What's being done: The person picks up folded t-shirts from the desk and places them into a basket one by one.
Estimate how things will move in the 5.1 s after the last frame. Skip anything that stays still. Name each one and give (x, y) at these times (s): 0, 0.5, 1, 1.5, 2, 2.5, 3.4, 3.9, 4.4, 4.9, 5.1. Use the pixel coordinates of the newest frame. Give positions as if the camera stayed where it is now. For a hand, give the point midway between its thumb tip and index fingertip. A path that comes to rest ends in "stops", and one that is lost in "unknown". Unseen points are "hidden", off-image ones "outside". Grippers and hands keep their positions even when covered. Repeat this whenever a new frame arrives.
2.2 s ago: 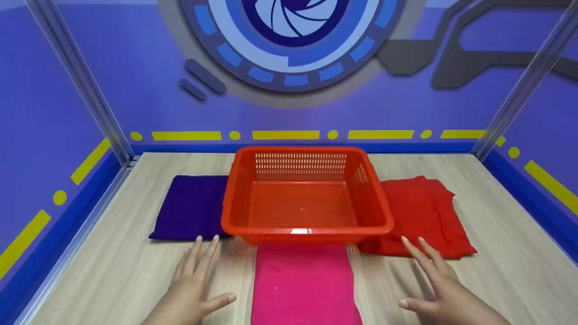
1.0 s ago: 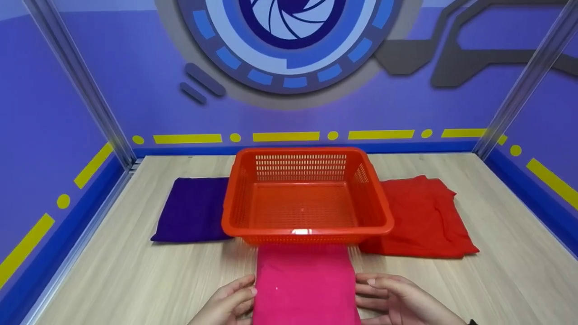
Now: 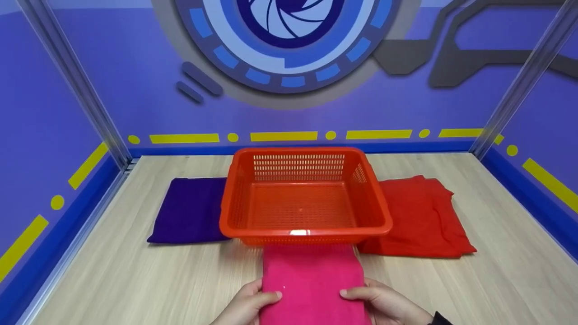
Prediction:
folded pink t-shirt: (313, 288) (313, 290) (316, 293) (324, 263) (317, 213) (307, 182) (305, 200) (300, 202) stops
left hand: (287, 289) (285, 291) (274, 283) (273, 253) (276, 208) (272, 179) (284, 195) (281, 200) (287, 196) (280, 196) (265, 196)
right hand: (341, 290) (343, 296) (352, 294) (364, 260) (360, 202) (346, 175) (334, 192) (332, 192) (334, 194) (348, 186) (363, 183)

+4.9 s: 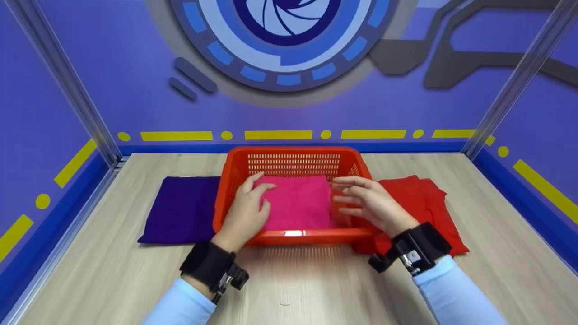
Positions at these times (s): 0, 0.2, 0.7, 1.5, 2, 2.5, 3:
folded purple t-shirt: (184, 209) (184, 209) (184, 209) (185, 211) (182, 220) (180, 227) (181, 231)
left hand: (275, 196) (260, 196) (224, 188) (219, 206) (217, 220) (213, 229) (210, 234)
right hand: (344, 187) (359, 183) (374, 186) (369, 189) stops

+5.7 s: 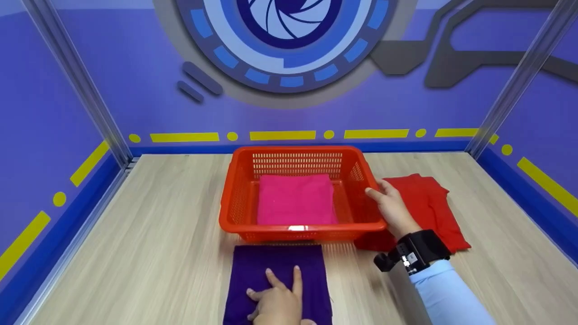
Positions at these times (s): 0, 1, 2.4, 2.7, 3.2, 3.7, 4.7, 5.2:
folded purple t-shirt: (279, 287) (307, 284) (305, 288) (305, 290) (309, 291) (309, 286) (316, 210) (303, 186)
left hand: (315, 296) (333, 288) (279, 290) (280, 290) (279, 287) (273, 280) (274, 199) (265, 181)
right hand: (370, 185) (371, 187) (340, 279) (339, 282) (340, 277) (349, 273) (356, 198) (342, 177)

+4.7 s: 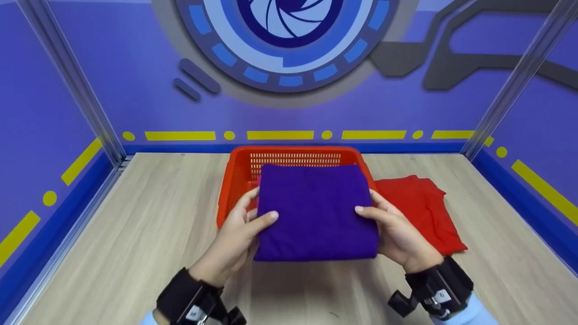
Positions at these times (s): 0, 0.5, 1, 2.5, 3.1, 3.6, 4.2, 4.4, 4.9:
folded purple t-shirt: (316, 212) (303, 187) (301, 193) (295, 199) stops
left hand: (274, 201) (264, 182) (274, 188) (268, 211) (244, 184) (232, 189) stops
right hand: (357, 200) (342, 179) (333, 188) (331, 200) unknown

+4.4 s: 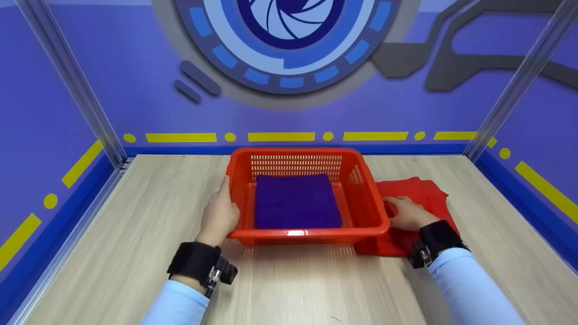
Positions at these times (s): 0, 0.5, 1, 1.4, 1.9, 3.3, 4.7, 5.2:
folded red t-shirt: (408, 217) (409, 218) (413, 225) (420, 241) (425, 265) (383, 287) (315, 291) (315, 292)
right hand: (381, 213) (382, 214) (386, 222) (391, 237) (397, 261) (356, 296) (286, 297) (308, 297)

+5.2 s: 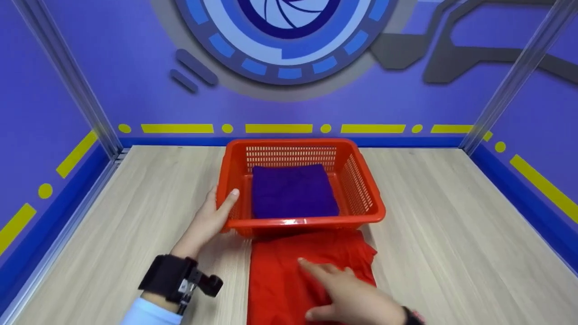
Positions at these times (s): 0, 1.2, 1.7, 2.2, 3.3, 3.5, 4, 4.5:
folded red t-shirt: (312, 281) (313, 282) (313, 282) (313, 286) (313, 206) (305, 184) (300, 174) (298, 187)
left hand: (228, 190) (274, 283) (277, 276) (275, 279) (263, 192) (261, 170) (256, 168) (255, 181)
right hand: (305, 286) (356, 267) (342, 271) (350, 275) (358, 187) (346, 170) (335, 161) (334, 176)

